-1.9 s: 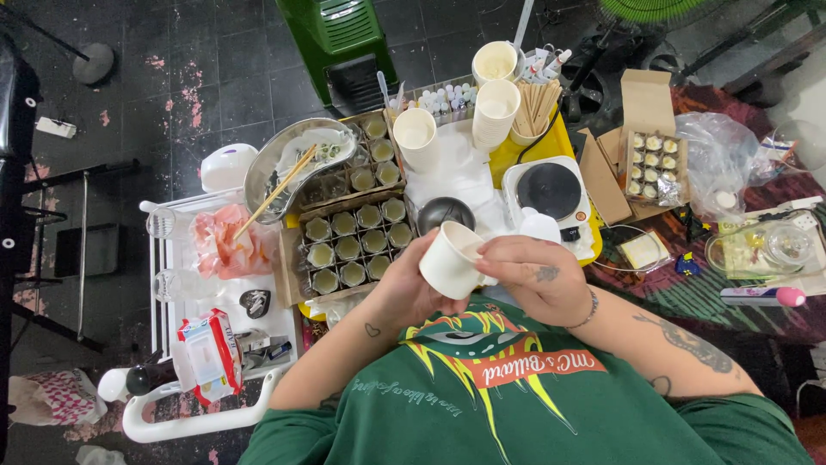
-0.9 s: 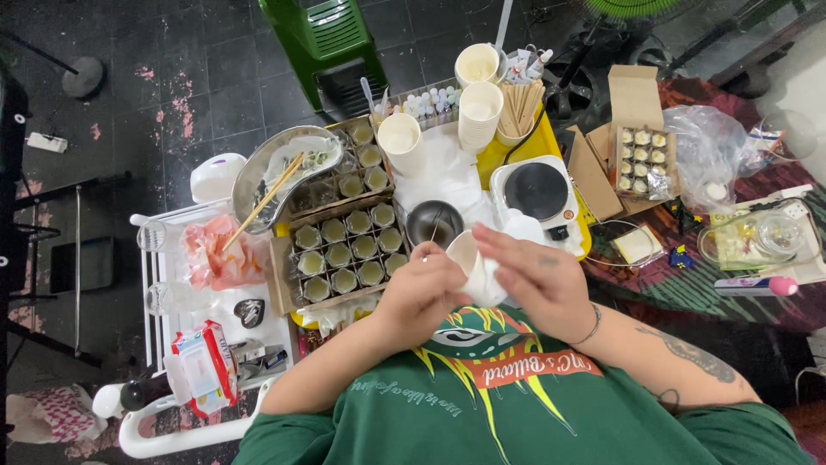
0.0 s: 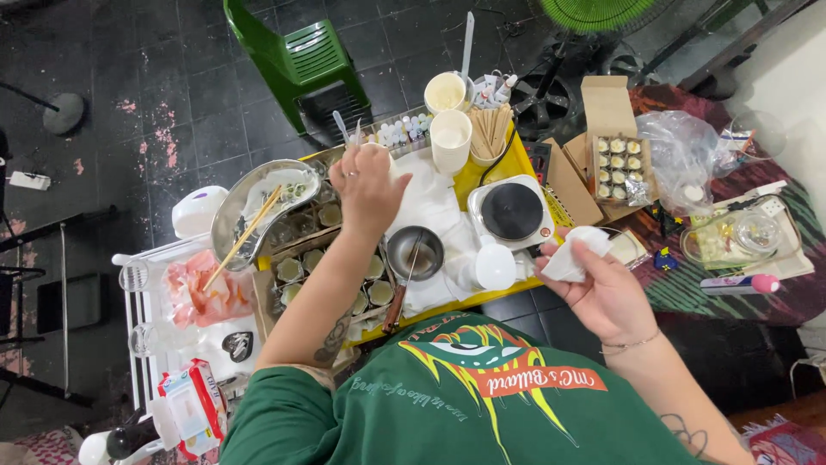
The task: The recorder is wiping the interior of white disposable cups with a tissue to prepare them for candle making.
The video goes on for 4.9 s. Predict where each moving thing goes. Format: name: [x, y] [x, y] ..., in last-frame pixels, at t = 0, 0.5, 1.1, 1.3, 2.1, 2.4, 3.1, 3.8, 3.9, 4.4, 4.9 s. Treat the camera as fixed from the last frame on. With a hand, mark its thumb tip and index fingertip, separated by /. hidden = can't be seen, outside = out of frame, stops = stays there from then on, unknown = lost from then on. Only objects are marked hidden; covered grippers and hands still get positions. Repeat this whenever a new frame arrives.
white paper cup: [450, 132] [453, 129] [441, 175] [443, 230] [472, 218] [478, 216] [432, 258] [422, 307] [419, 311] [413, 316] [409, 325]
white tissue: [574, 253] [550, 275] [545, 271] [531, 271] hidden hidden [555, 229] [493, 249] [473, 259] hidden hidden
clear spray bottle with white top: [494, 267] [494, 267] [494, 267] [494, 267] [485, 275] [481, 277] [467, 307] stops
left hand: [408, 174]/[391, 153] [446, 159]/[453, 152] [460, 196]/[449, 192] [445, 248]/[443, 213] [463, 233]/[476, 210] [471, 231]/[481, 205] [451, 260]/[419, 208] [449, 313]/[425, 248] [454, 320]/[435, 252] [445, 330]/[435, 258] [416, 314]/[437, 265]
right hand: [584, 244]/[564, 232] [553, 267]/[536, 258] [545, 266]/[530, 262] [512, 301]/[511, 263] [471, 286]/[481, 243] [470, 287]/[480, 247] [569, 211]/[552, 217] [495, 257]/[486, 248] [486, 260]/[485, 239] [461, 313]/[434, 295] [479, 324]/[443, 331]

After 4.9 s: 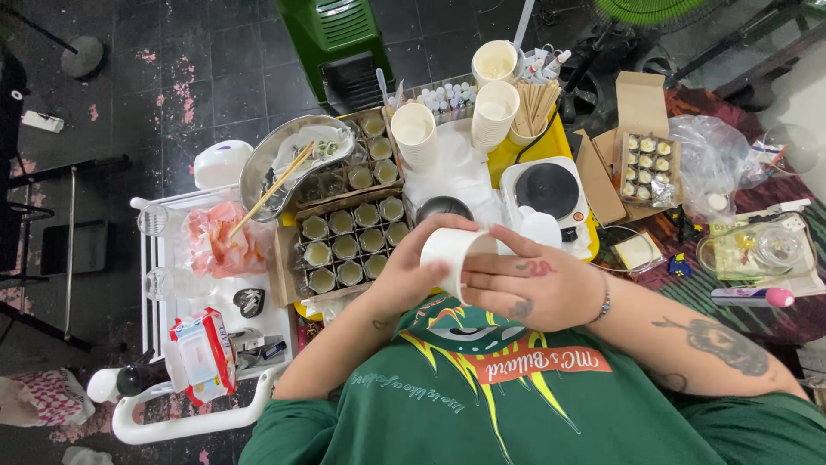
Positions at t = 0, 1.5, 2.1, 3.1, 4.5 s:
white paper cup: [457, 260] [450, 244] [449, 247] [462, 238] [455, 251]
white tissue: hidden hidden hidden [450, 270] [516, 242]
left hand: [445, 270]/[468, 228] [423, 210]/[457, 217] [415, 222]/[448, 211] [447, 274]/[441, 210] [435, 256]/[436, 264]
right hand: [505, 288]/[469, 291] [457, 278]/[442, 262] [472, 277]/[446, 260] [486, 262]/[468, 263] [547, 245]/[552, 239]

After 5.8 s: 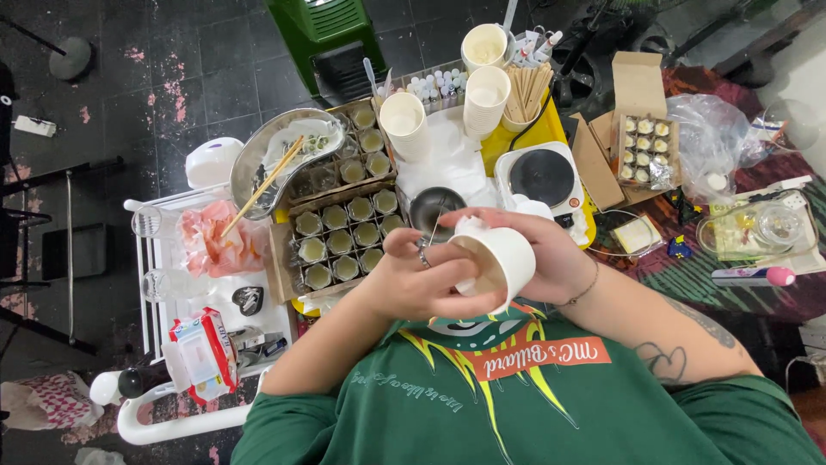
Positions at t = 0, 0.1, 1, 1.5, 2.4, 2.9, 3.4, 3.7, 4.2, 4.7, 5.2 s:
white paper cup: [496, 265] [498, 272] [453, 227] [396, 107] [397, 119] stops
white paper cup: [488, 89] [488, 89] [488, 89] [488, 89] [489, 86] [505, 115] [498, 180] [509, 226] [476, 243] [471, 238] [462, 242]
white tissue: [470, 226] [472, 235] [511, 228] [564, 219] [573, 229] [630, 173] [518, 180] [526, 194] [536, 212] [526, 205] [497, 225]
left hand: [466, 267]/[501, 300] [464, 273]/[503, 307] [446, 250]/[455, 257] [400, 133]/[407, 126] [477, 123]/[490, 113] [489, 136]/[484, 128] [486, 217]/[487, 203] [474, 258]/[493, 255] [453, 268]/[468, 266] [494, 270]/[442, 192] [479, 277]/[458, 202]
right hand: [490, 213]/[445, 221] [491, 222]/[453, 233] [524, 244]/[507, 191] [615, 220]/[607, 217] [606, 228]/[597, 214] [624, 194]/[620, 172] [496, 221]/[493, 181] [550, 180]/[496, 189] [552, 223]/[539, 198] [516, 246]/[519, 200] [477, 283]/[473, 254]

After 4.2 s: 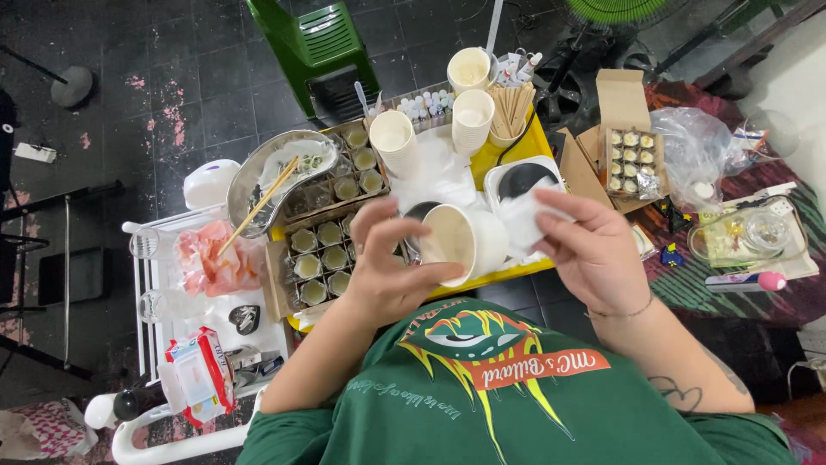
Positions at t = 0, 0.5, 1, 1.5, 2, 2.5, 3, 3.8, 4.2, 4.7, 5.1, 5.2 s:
white paper cup: [465, 244] [461, 240] [452, 244] [451, 244] [451, 243] [461, 237] [453, 228] [455, 245] [454, 235] [454, 230] [457, 240] [454, 243]
white tissue: [527, 217] [516, 211] [488, 229] hidden hidden hidden hidden hidden hidden [496, 228] [476, 235] [477, 234]
left hand: [446, 272]/[460, 269] [486, 274]/[433, 198] [471, 281]/[449, 208] [467, 268]/[459, 241] [440, 241]/[441, 208] [476, 282]/[456, 235] [455, 257]/[453, 223] [466, 282]/[453, 235] [461, 265]/[442, 205] [453, 258]/[459, 226] [459, 263]/[469, 235] [464, 267]/[464, 231]
right hand: [542, 228]/[529, 203] [508, 251]/[509, 206] [470, 288]/[464, 258] [516, 251]/[458, 239] [471, 280]/[441, 263] [475, 253]/[454, 252] [473, 249]/[457, 249] [474, 252]/[452, 245] [479, 265]/[461, 230] [529, 221]/[497, 196] [482, 251]/[476, 194] [484, 253]/[484, 193]

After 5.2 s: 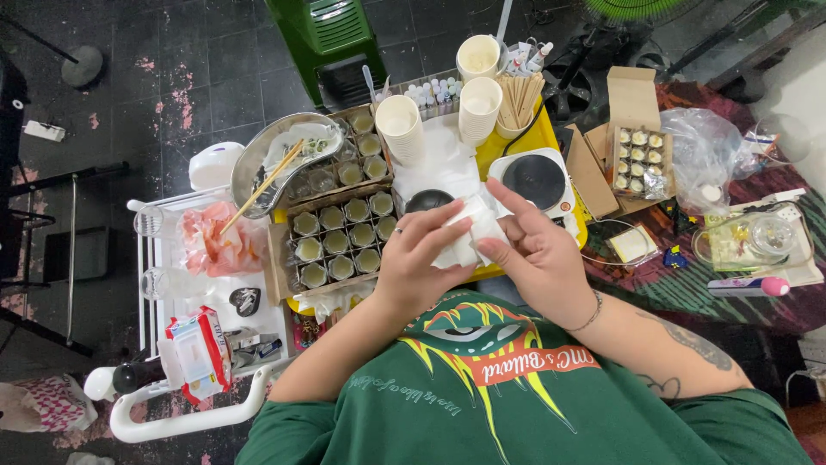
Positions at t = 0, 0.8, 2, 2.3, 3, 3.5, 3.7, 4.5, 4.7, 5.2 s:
white paper cup: [460, 235] [465, 226] [402, 101] [395, 114] stops
white paper cup: [480, 98] [480, 98] [480, 98] [480, 98] [486, 102] [488, 172] [508, 166] [485, 167] [466, 182] [466, 239]
white tissue: [483, 227] [461, 246] [593, 216] [580, 221] [585, 265] hidden hidden hidden [585, 243] hidden
left hand: [468, 260]/[469, 223] [434, 222]/[468, 216] [419, 133]/[376, 92] [480, 143]/[487, 116] [494, 134]/[484, 130] [474, 196]/[495, 151] [490, 189]/[512, 165] [491, 192]/[470, 130] [482, 211]/[434, 138] [476, 284]/[476, 211]
right hand: [489, 247]/[492, 186] [485, 271]/[465, 250] [622, 211]/[608, 203] [610, 213]/[599, 205] [584, 248]/[578, 244] [490, 270]/[516, 194] [480, 258]/[498, 203] [521, 265]/[523, 200] [579, 246]/[560, 197] [499, 273]/[491, 262]

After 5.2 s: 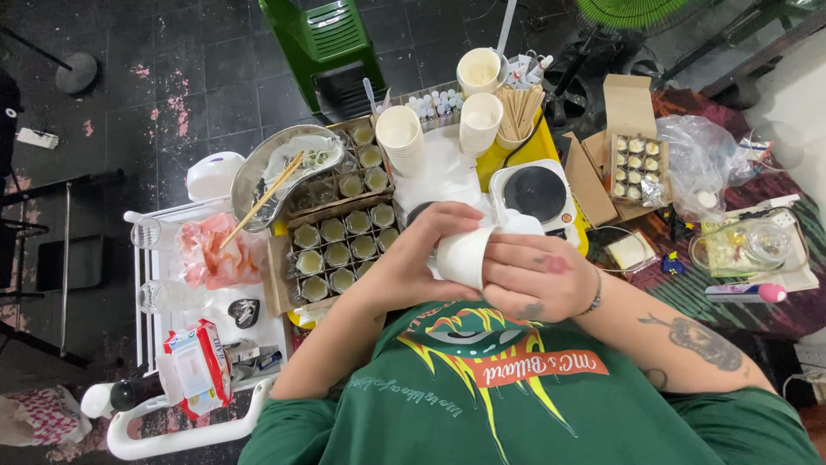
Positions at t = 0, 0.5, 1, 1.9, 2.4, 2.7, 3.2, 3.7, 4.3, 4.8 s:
white paper cup: [465, 256] [456, 251] [443, 239] [442, 252] [456, 246] [453, 248] [475, 261] [462, 246] [449, 213] [447, 261]
white tissue: hidden hidden hidden hidden hidden hidden hidden [486, 246] [469, 259] [451, 257]
left hand: [475, 299]/[474, 226] [471, 292]/[452, 230] [410, 219]/[442, 208] [398, 242]/[438, 218] [420, 250]/[442, 205] [460, 276]/[440, 219] [438, 229]/[484, 229] [435, 251]/[462, 218] [437, 228]/[433, 184] [437, 219]/[458, 264]
right hand: [497, 288]/[490, 277] [481, 273]/[461, 253] [453, 293]/[443, 271] [476, 265]/[454, 271] [498, 261]/[476, 269] [484, 281]/[472, 269] [514, 287]/[485, 291] [498, 277]/[470, 272] [475, 251]/[453, 235] [464, 289]/[436, 281]

